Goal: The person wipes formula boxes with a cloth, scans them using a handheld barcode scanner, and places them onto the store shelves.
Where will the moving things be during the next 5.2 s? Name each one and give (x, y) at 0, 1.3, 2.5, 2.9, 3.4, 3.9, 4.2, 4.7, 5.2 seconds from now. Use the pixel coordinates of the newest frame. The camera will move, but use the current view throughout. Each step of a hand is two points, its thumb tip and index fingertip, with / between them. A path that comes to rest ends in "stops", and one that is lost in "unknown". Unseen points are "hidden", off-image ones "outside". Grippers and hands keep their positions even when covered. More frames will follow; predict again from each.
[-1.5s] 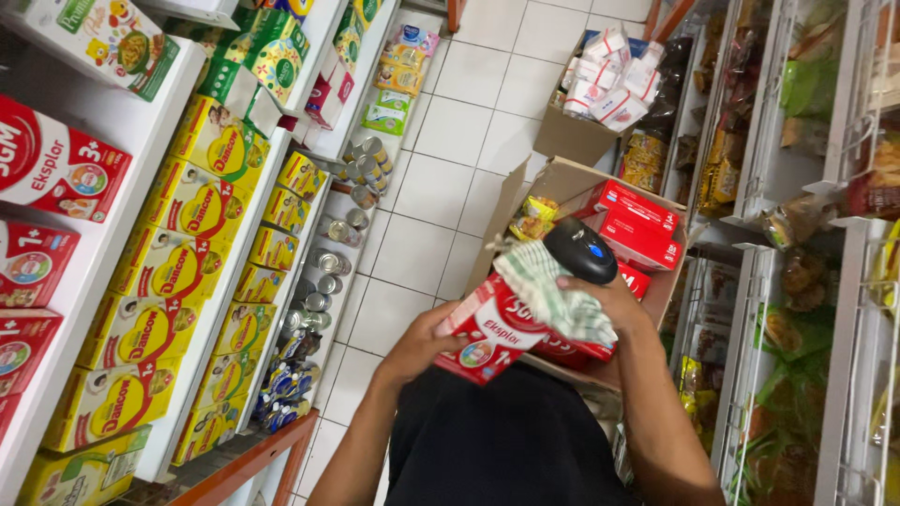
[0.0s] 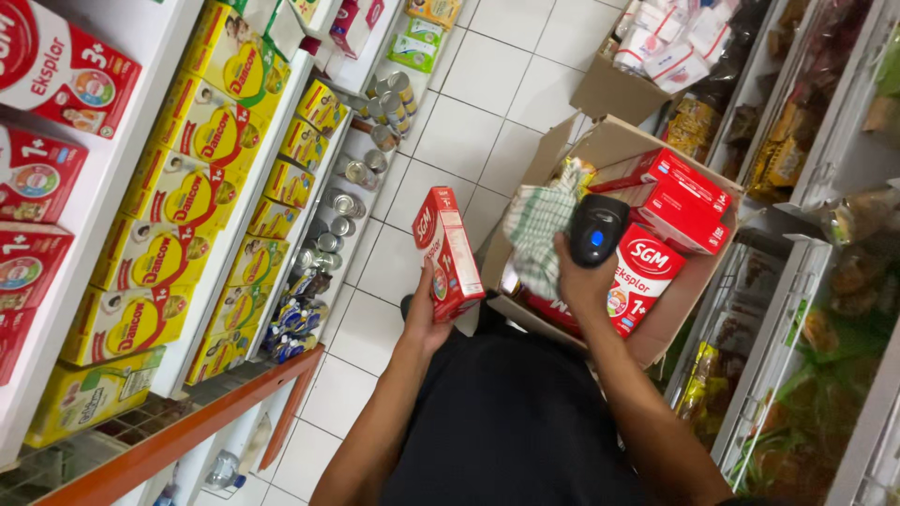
red SGM Eksplor 1+ formula box: (447, 253) (411, 252) (391, 276) (275, 224) (208, 178) (118, 131) stops
green and white checked cloth: (539, 233) (601, 179) stops
black handheld barcode scanner: (596, 231) (499, 298) (484, 192) (377, 152) (325, 130) (300, 134) (294, 137) (345, 119) (563, 166)
left hand: (425, 261)/(453, 257) (408, 258)/(424, 246) (416, 275)/(386, 257) (320, 232)/(280, 240) (277, 211)/(239, 217) (279, 198)/(242, 195) (283, 183)/(240, 173) (291, 163)/(267, 151) (523, 180)/(526, 161)
right hand: (559, 237)/(576, 234) (492, 323)/(490, 300) (471, 230)/(461, 201) (371, 188)/(362, 167) (325, 169)/(312, 146) (298, 170)/(295, 159) (294, 172)/(294, 163) (330, 150)/(338, 144) (533, 176)/(544, 157)

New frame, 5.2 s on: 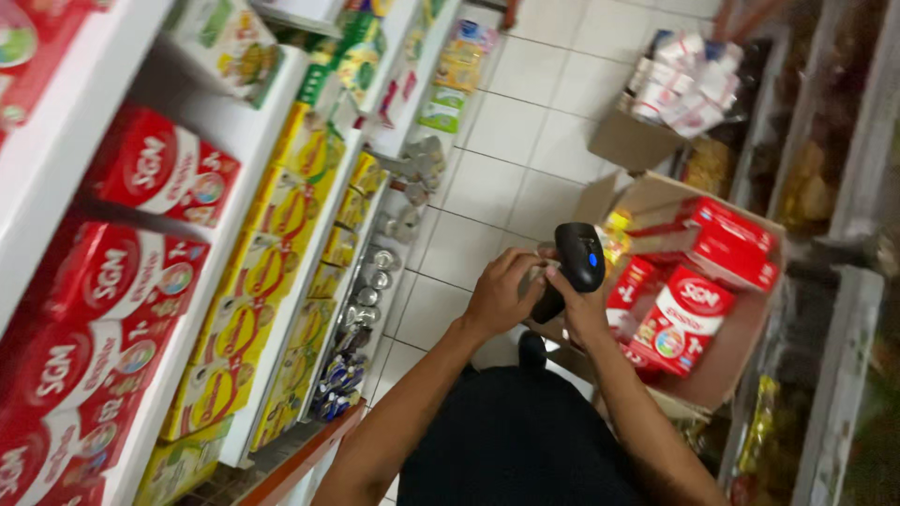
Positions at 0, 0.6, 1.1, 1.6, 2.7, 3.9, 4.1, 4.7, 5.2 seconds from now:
red SGM Ananda 6-12 formula box: hidden hidden (568, 292) (576, 285) (618, 274) (507, 303) (531, 291) (542, 287) (556, 302)
green and white checked cloth: (622, 277) (622, 277) (606, 246) (594, 238) (602, 238) (596, 259) (592, 272) (584, 272) (600, 243)
black handheld barcode scanner: (579, 257) (666, 307) (600, 279) (608, 275) (660, 258) (630, 245) (615, 269) (570, 287) (582, 273)
left hand: (542, 280)/(544, 261) (599, 317)/(605, 296) (563, 301)/(576, 272) (560, 300)/(566, 263) (571, 294)/(575, 256) (478, 307)/(489, 296) (511, 293)/(502, 271) (530, 287)/(521, 265) (545, 296)/(538, 271)
right hand: (550, 269)/(559, 248) (646, 313)/(643, 314) (577, 291)/(582, 290) (580, 283)/(595, 278) (626, 273)/(648, 263) (596, 264)/(609, 261) (585, 287)/(610, 276) (559, 303)/(576, 264) (569, 290)/(588, 253)

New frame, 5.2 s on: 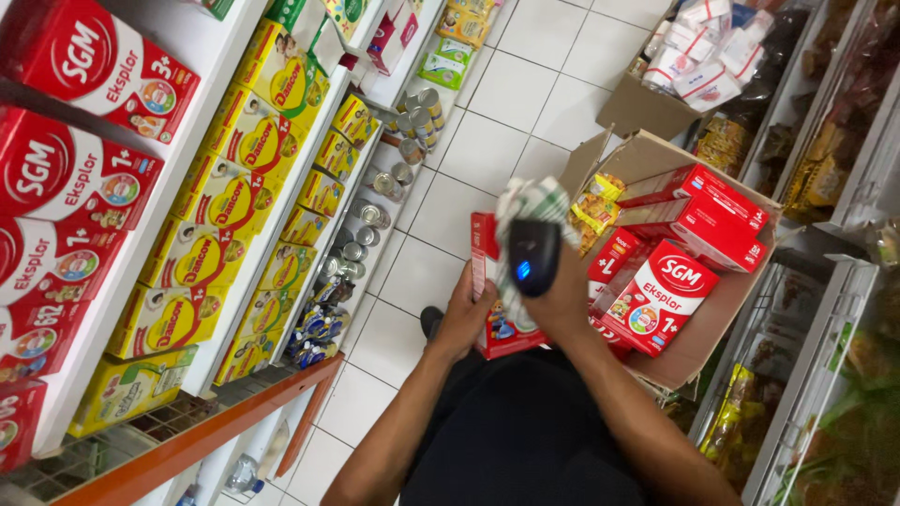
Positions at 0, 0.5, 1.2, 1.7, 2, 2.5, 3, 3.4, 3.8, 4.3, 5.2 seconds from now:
red SGM Ananda 6-12 formula box: (506, 285) (505, 285) (509, 307) (488, 299) (501, 268) (484, 279) (500, 249) (501, 299) (496, 269) (455, 240) (446, 263)
green and white checked cloth: (526, 225) (545, 256) (540, 256) (583, 294) (549, 217) (557, 242) (544, 298) (555, 263) (522, 302) (532, 270) (537, 206)
black handheld barcode scanner: (533, 256) (552, 247) (540, 242) (568, 234) (524, 269) (588, 210) (579, 279) (566, 253) (517, 301) (540, 267) (528, 232)
left hand: (494, 278)/(491, 250) (482, 278)/(478, 251) (494, 302)/(490, 275) (484, 304)/(487, 267) (492, 262)/(495, 237) (448, 266)/(462, 253) (480, 242)/(472, 216) (469, 288)/(505, 276) (469, 256)/(482, 258) (435, 239)/(455, 226) (399, 265)/(427, 250)
right hand: (517, 273)/(541, 234) (533, 264)/(550, 236) (523, 263)/(539, 232) (556, 269)/(560, 243) (512, 275)/(535, 231) (547, 240)/(559, 225) (533, 305)/(549, 283) (531, 262)/(554, 246) (502, 306)/(517, 274) (521, 280)/(545, 250) (515, 246)/(532, 225)

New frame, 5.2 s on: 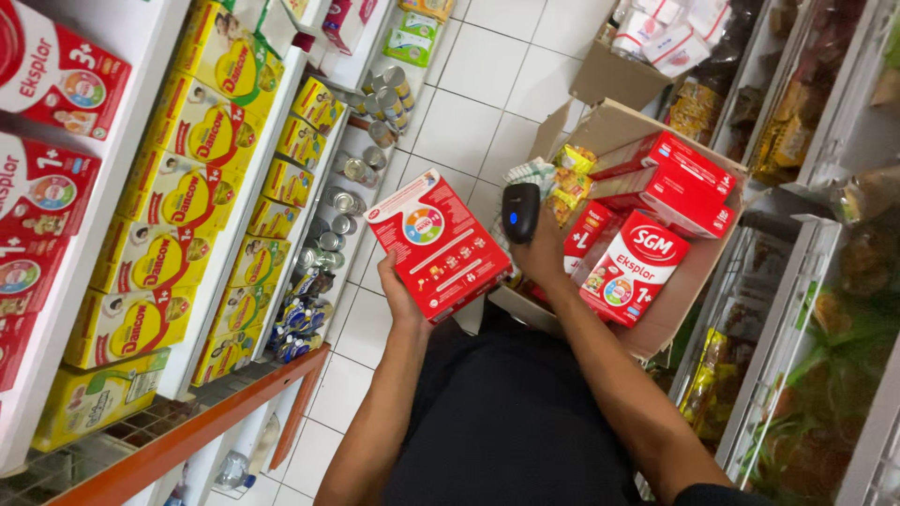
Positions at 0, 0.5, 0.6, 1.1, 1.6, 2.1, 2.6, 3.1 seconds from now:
red SGM Ananda 6-12 formula box: (437, 245) (445, 236) (443, 227) (436, 223) (455, 238) (489, 258) (461, 272) (371, 281)
green and white checked cloth: (532, 183) (514, 209) stops
black handheld barcode scanner: (520, 211) (547, 221) (553, 233) (484, 303) (512, 227) (536, 196) (518, 193) (446, 205)
left hand: (390, 249)/(418, 233) (397, 240)/(428, 228) (401, 238)/(427, 224) (399, 240)/(414, 216) (478, 263)/(441, 243) (481, 291)/(411, 275) (447, 320)/(434, 292) (390, 347)/(320, 324)
right hand: (508, 226)/(524, 204) (520, 237)/(540, 220) (520, 247)/(529, 244) (478, 341)/(483, 321) (505, 264)/(521, 239) (533, 222)/(504, 211) (510, 231)/(504, 221) (444, 259)/(430, 237)

